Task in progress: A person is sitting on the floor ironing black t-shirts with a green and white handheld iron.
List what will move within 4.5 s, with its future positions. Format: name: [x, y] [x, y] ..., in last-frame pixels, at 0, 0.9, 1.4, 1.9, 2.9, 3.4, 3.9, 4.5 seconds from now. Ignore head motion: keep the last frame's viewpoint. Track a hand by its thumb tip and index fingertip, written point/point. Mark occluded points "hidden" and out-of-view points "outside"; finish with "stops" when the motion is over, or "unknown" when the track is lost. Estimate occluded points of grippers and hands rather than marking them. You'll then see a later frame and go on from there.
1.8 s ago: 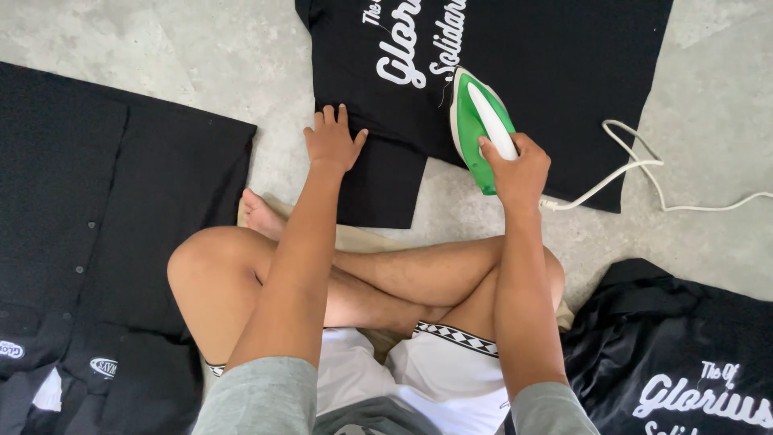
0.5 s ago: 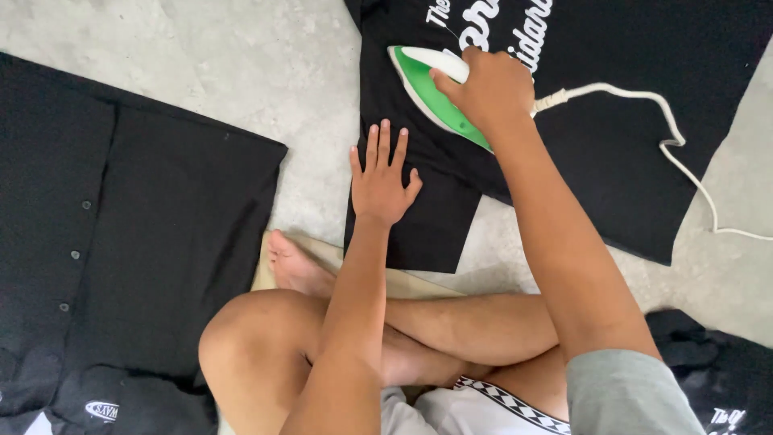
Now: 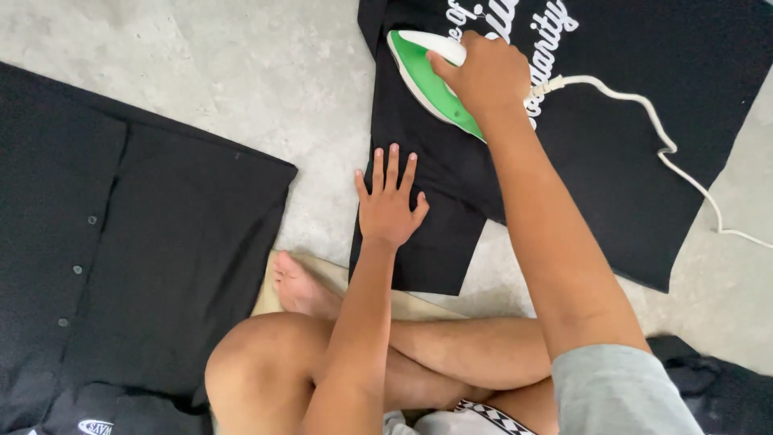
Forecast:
green and white iron: [447, 82] [461, 126] [452, 128] [437, 117] [475, 162] [436, 133] [506, 179] [465, 159]
right hand: [434, 57]/[469, 48] [451, 114]/[482, 103] [437, 128]/[470, 106] [419, 118]/[456, 97] [462, 160]/[491, 149] [416, 124]/[447, 111] [497, 176]/[519, 165] [455, 157]/[483, 147]

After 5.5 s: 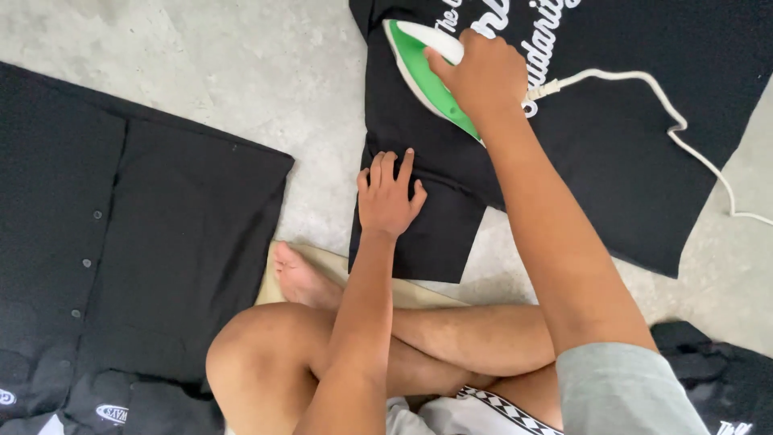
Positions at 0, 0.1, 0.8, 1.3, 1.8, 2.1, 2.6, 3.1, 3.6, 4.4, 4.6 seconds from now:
green and white iron: [443, 75] [435, 77] [453, 88] [574, 200] [611, 235] [661, 245] [670, 237] [650, 211] [631, 225] [610, 217] [596, 177]
left hand: [416, 180]/[407, 151] [417, 180]/[407, 148] [418, 180]/[410, 149] [426, 181]/[421, 154] [474, 208]/[471, 182] [533, 254]/[531, 233] [592, 286]/[597, 270] [603, 280]/[617, 268] [599, 286]/[611, 275] [487, 232]/[478, 217] [488, 231]/[478, 215]
right hand: [433, 52]/[471, 55] [421, 59]/[461, 48] [434, 65]/[470, 59] [568, 193]/[594, 196] [608, 230]/[624, 229] [663, 241]/[673, 242] [670, 234]/[679, 227] [644, 214]/[654, 202] [629, 224]/[640, 212] [605, 206]/[627, 205] [590, 159]/[612, 167]

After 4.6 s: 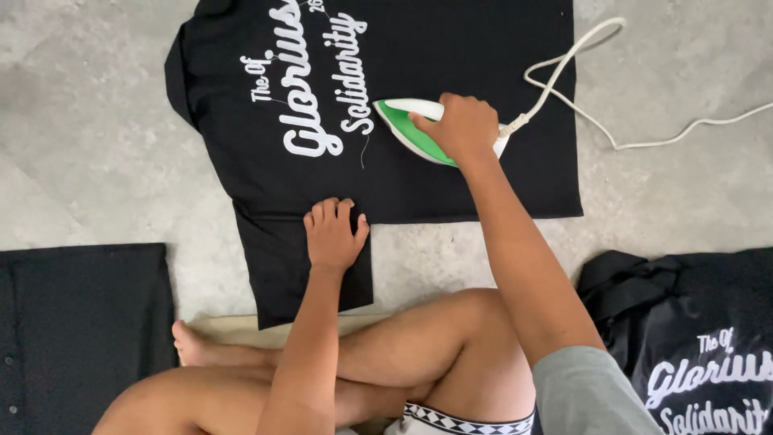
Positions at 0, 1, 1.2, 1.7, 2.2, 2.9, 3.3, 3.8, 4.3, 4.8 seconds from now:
green and white iron: [432, 129] [315, 108] [296, 105] [265, 102] [432, 114] [474, 137] [438, 156] [373, 153] [302, 134] [251, 115]
left hand: [363, 217]/[349, 206] [350, 210]/[335, 195] [347, 208]/[333, 194] [348, 208]/[334, 194] [355, 216]/[340, 202] [360, 218]/[345, 206] [359, 218]/[344, 206] [352, 217]/[337, 203] [348, 215]/[333, 203] [338, 212]/[324, 199]
right hand: [413, 116]/[445, 114] [298, 106]/[325, 79] [275, 103]/[307, 82] [241, 92]/[280, 80] [414, 96]/[451, 90] [458, 131]/[492, 123] [419, 164]/[450, 150] [352, 160]/[387, 142] [278, 138]/[314, 116] [224, 105]/[267, 93]

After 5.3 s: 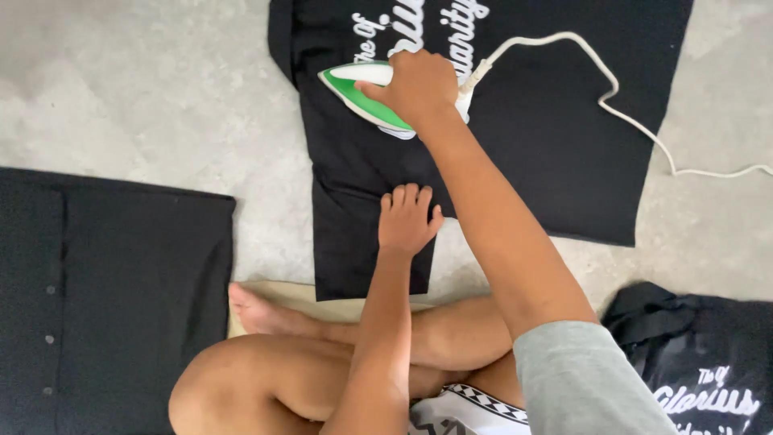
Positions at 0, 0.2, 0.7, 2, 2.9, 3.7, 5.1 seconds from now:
green and white iron: [384, 97] [458, 121] [618, 212] [690, 225] [668, 244] [685, 232] [685, 232]
black shirt with white lettering: [489, 79] [489, 79] [489, 79] [489, 79] [489, 79] [488, 49] [496, 81]
left hand: [435, 207]/[424, 189] [438, 213]/[427, 197] [450, 215]/[436, 203] [596, 255]/[599, 233] [573, 247]/[591, 222] [312, 136]/[295, 136] [327, 194]/[275, 186]
right hand: [360, 85]/[404, 74] [442, 101]/[483, 102] [625, 197]/[646, 208] [711, 236]/[697, 256] [674, 257]/[688, 274] [492, 219]/[502, 209] [557, 249]/[559, 242]

